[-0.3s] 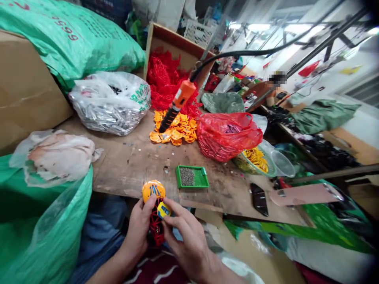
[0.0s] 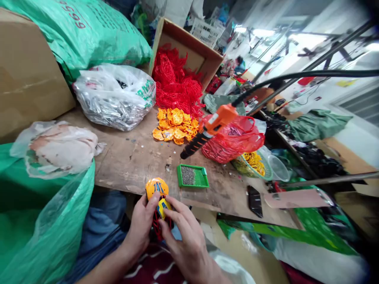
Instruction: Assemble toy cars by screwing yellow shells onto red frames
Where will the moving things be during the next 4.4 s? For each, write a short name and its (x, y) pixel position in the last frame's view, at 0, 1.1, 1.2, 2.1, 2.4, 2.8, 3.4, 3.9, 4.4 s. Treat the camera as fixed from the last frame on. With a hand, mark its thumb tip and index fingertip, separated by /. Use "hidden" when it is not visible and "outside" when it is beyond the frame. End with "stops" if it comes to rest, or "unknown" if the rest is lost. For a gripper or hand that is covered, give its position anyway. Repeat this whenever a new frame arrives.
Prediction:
toy car with red frame and orange hood: (159, 208) (161, 208) (162, 209) (158, 207) (157, 208) (159, 209) (167, 213) (176, 211) (176, 208)
small yellow roof shell with blue markings: (163, 207) (165, 211) (166, 212) (162, 204) (161, 208) (161, 208) (168, 212) (176, 213) (177, 212)
orange corded electric screwdriver: (210, 129) (210, 129) (210, 129) (210, 129) (210, 129) (210, 129) (214, 126) (234, 147) (230, 150)
left hand: (159, 192)/(162, 194) (162, 193)/(164, 195) (163, 194)/(165, 196) (164, 204)/(161, 195) (164, 204)/(162, 197) (166, 203)/(164, 198) (173, 205)/(173, 202) (180, 205)/(179, 202) (181, 205)/(178, 202)
right hand: (168, 223)/(163, 212) (167, 224)/(168, 208) (168, 225)/(168, 208) (169, 210)/(165, 206) (169, 210)/(162, 208) (201, 148)/(204, 135) (202, 123)/(205, 116) (224, 142)/(223, 141) (222, 143)/(220, 145)

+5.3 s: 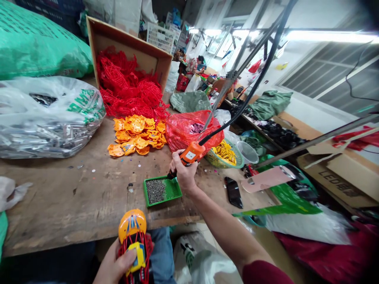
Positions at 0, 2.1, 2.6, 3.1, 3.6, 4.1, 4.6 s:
toy car with red frame and orange hood: (136, 250) (126, 263) stops
small yellow roof shell with blue markings: (136, 256) (131, 266) (129, 267) (130, 267) (129, 266) (131, 263) (131, 263)
orange corded electric screwdriver: (187, 159) hidden outside outside outside outside (154, 278)
left hand: (137, 246)/(142, 236) (131, 264)/(133, 241) (130, 264)/(131, 242) (130, 264)/(131, 242) (129, 264)/(130, 240) (130, 261)/(129, 239) (131, 260)/(130, 240)

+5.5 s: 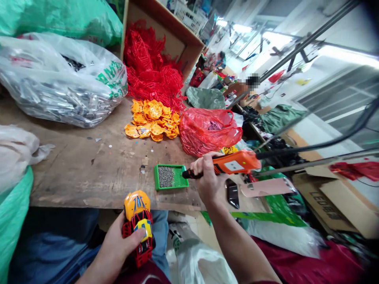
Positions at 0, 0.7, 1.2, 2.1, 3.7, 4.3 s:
orange corded electric screwdriver: (224, 166) (213, 155) (210, 155) hidden (233, 269) (230, 250)
right hand: (206, 154)/(209, 158) (200, 147)/(202, 149) (199, 147)/(201, 149) unknown

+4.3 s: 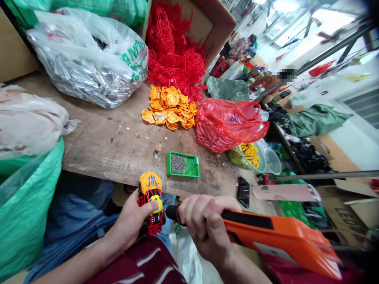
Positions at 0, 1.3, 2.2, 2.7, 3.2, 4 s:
orange corded electric screwdriver: (249, 230) (236, 148) (230, 146) (230, 146) (255, 159) (242, 261)
right hand: (213, 215)/(208, 226) (224, 138)/(226, 141) (219, 136)/(221, 140) (219, 137)/(221, 140) (231, 146)/(232, 153) (187, 258)/(191, 265)

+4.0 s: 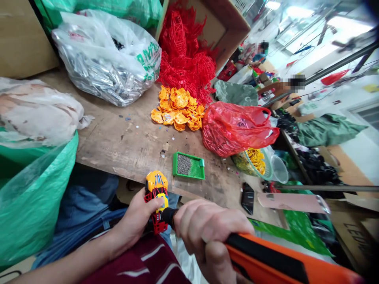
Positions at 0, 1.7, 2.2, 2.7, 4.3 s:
orange corded electric screwdriver: (261, 256) (252, 239) (250, 233) (246, 221) (240, 214)
right hand: (206, 249)/(206, 258) (201, 225)/(200, 237) (203, 219)/(204, 229) (204, 206)/(202, 219) (202, 205)/(201, 210)

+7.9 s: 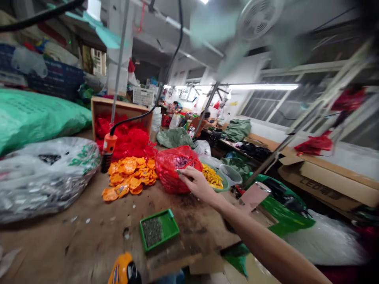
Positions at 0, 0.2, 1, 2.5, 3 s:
shiny silver side trim piece: (181, 170) (166, 222) outside outside outside
right hand: (181, 177)/(177, 177) (165, 230)/(160, 227) outside/(123, 283) outside outside

